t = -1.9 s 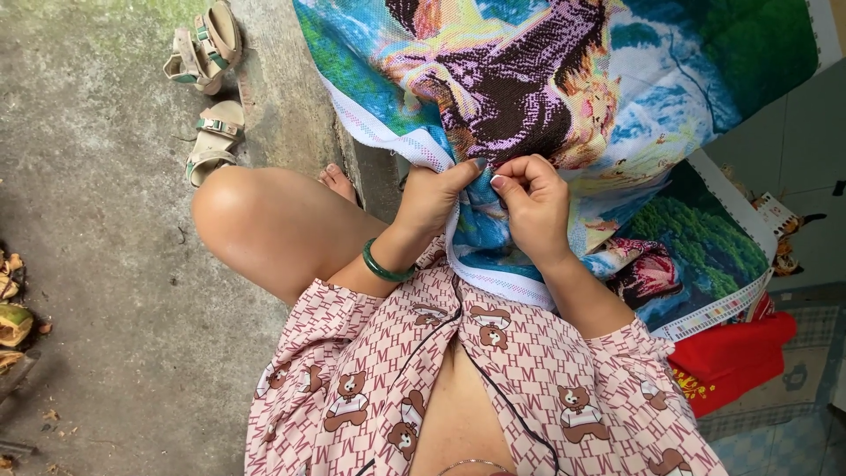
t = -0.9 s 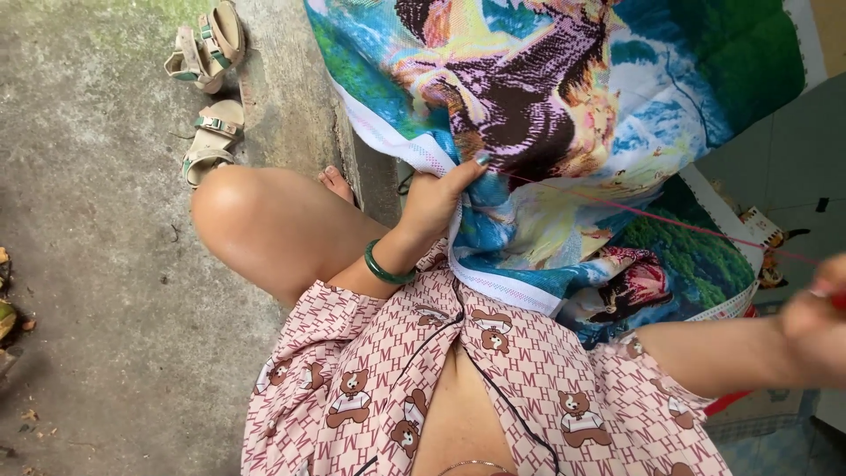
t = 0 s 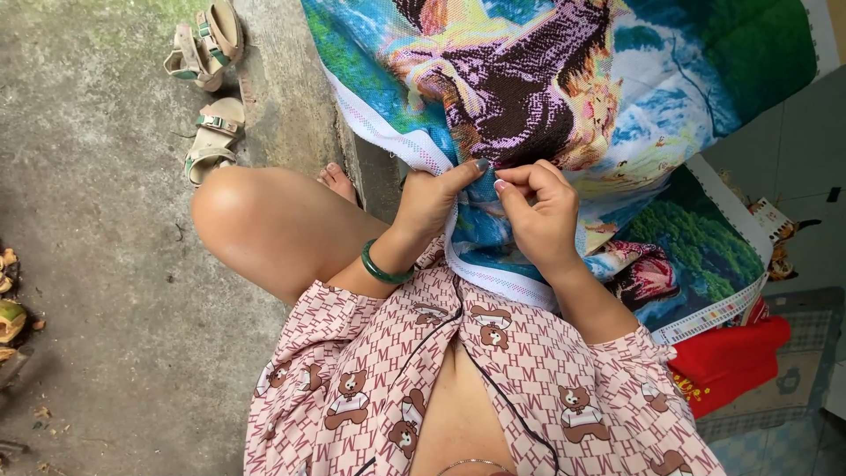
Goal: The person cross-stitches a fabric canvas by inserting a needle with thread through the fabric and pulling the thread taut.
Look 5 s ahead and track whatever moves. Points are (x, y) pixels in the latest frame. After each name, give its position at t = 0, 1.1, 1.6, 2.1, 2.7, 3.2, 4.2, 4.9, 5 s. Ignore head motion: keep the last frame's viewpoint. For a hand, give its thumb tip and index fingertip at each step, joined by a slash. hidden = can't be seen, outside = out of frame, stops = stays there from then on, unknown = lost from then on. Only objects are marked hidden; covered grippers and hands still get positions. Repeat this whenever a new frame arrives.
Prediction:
needle with red thread: (493, 172) (492, 172) (482, 168) (798, 313) (779, 360) (495, 173) (491, 170) stops
right hand: (501, 182)/(498, 172) (493, 176)/(498, 178) (498, 160)/(496, 171) outside/(841, 374) outside/(809, 437) (502, 185)/(500, 173) (495, 176)/(494, 171) (492, 170)/(500, 164) (487, 162)/(505, 134)

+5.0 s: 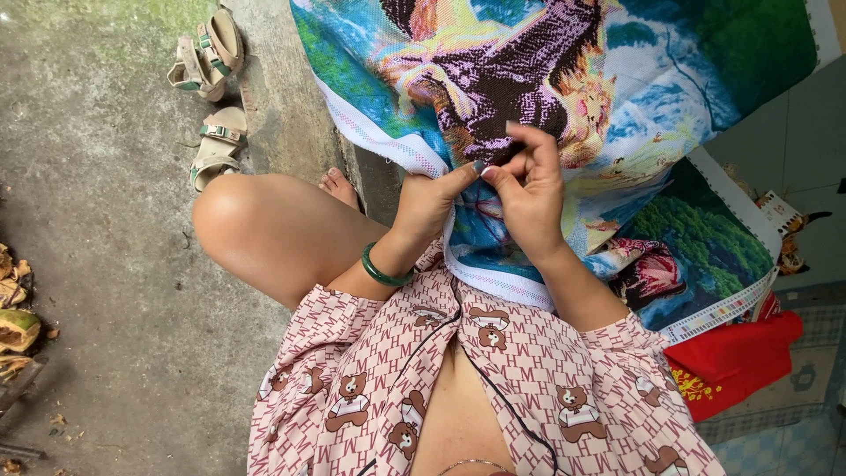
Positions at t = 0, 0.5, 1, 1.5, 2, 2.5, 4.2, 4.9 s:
needle with red thread: (482, 169) (669, 215) (751, 203) (489, 177) (486, 176) (486, 175) (756, 203) (486, 179)
left hand: (485, 164)/(469, 145) (469, 156)/(470, 148) (480, 157)/(465, 143) (486, 169)/(468, 143) (488, 168)/(468, 142) (481, 161)/(465, 143) (499, 155)/(475, 139) (489, 174)/(463, 146)
right hand: (484, 164)/(500, 136) (784, 237)/(749, 240) (833, 201)/(817, 180) (496, 186)/(492, 175) (495, 184)/(492, 172) (491, 181)/(490, 173) (829, 204)/(812, 193) (494, 186)/(490, 174)

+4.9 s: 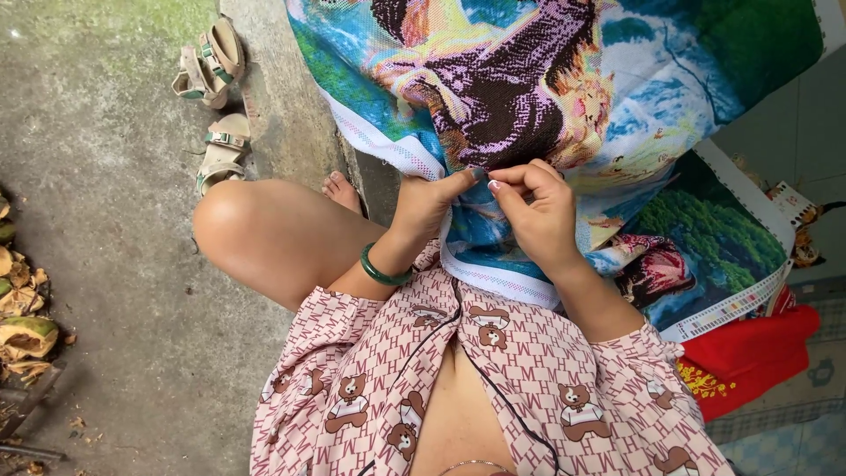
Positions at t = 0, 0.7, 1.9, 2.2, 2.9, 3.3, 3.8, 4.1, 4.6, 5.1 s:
needle with red thread: (486, 177) (486, 177) (629, 175) (579, 175) (493, 174) stops
left hand: (490, 172)/(463, 144) (482, 169)/(464, 147) (472, 161)/(471, 151) (471, 159)/(473, 155) (501, 171)/(470, 151) (495, 173)/(466, 147) (494, 175)/(467, 153) (494, 176)/(467, 159) (486, 162)/(470, 151) (484, 167)/(471, 152)
right hand: (494, 184)/(490, 172) (492, 182)/(491, 172) (747, 138)/(727, 154) unknown

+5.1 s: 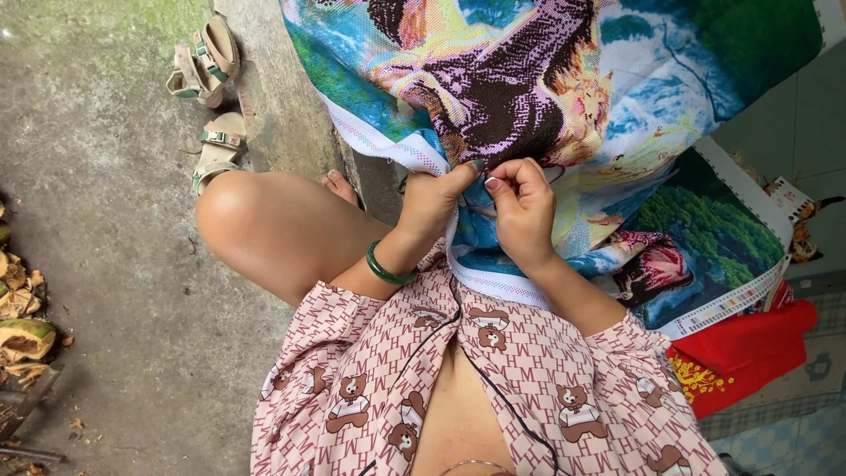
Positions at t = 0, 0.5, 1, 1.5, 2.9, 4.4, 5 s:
needle with red thread: (485, 173) (481, 165) (791, 131) (628, 160) (496, 166) (493, 165) (705, 161)
left hand: (481, 165)/(467, 150) (481, 165)/(469, 150) (463, 152)/(466, 147) (482, 159)/(462, 135) (486, 175)/(463, 156) (491, 164)/(478, 139) (473, 153)/(472, 151)
right hand: (492, 174)/(492, 179) (484, 160)/(496, 138) outside/(827, 146) (659, 129)/(664, 128) (504, 172)/(497, 162) (501, 161)/(516, 147) (832, 136)/(791, 167)

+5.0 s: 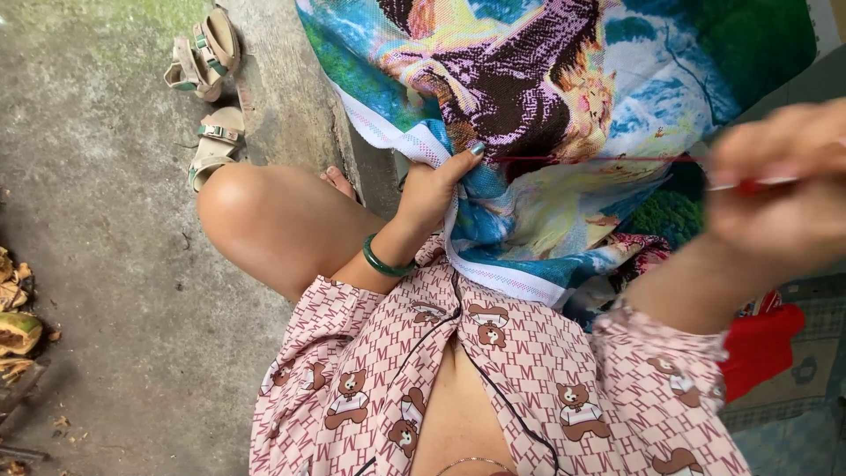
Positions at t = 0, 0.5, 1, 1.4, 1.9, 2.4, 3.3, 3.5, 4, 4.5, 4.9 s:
needle with red thread: (707, 167) (774, 65) (736, 95) (536, 160) (498, 171) (489, 169) (490, 168) (487, 171) (491, 173) (488, 169) (482, 165)
left hand: (476, 154)/(475, 151) (473, 152)/(478, 156) (474, 155)/(472, 158) (476, 161)/(459, 149) (483, 178)/(466, 156) (484, 161)/(463, 146) (484, 167)/(461, 147) (479, 164)/(458, 145) (485, 168)/(474, 157) (488, 164)/(476, 148) (483, 162)/(470, 152)
right hand: (833, 144)/(791, 174) (837, 27)/(794, 55) (791, 41)/(779, 43) (544, 154)/(541, 155) (500, 177)/(501, 165) (494, 174)/(495, 165) (493, 175)/(494, 162) (490, 176)/(492, 168) (493, 173)/(497, 178) (489, 170)/(499, 165) (491, 179)/(488, 192)

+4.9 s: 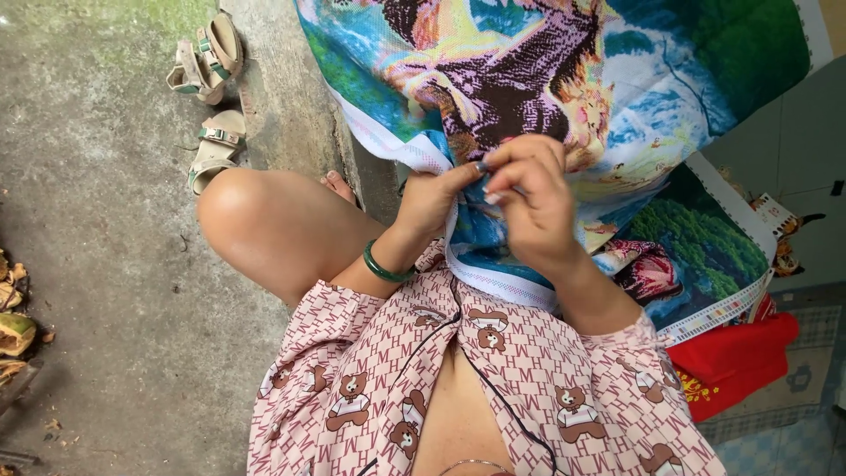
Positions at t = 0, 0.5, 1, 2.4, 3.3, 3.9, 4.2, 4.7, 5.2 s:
needle with red thread: (484, 168) (824, 171) (499, 172) (499, 164) (501, 165) (504, 168) (502, 169) stops
left hand: (484, 165)/(471, 155) (476, 161)/(473, 171) (473, 168)/(463, 161) (490, 169)/(466, 147) (487, 170)/(476, 141) (490, 164)/(481, 143) (492, 160)/(481, 138) (491, 164)/(481, 139) (492, 172)/(485, 147)
right hand: (493, 181)/(490, 194) outside/(820, 182) (509, 175)/(504, 174) (506, 152)/(509, 166) (505, 158)/(508, 167) (509, 161)/(511, 170) (506, 165)/(509, 169) stops

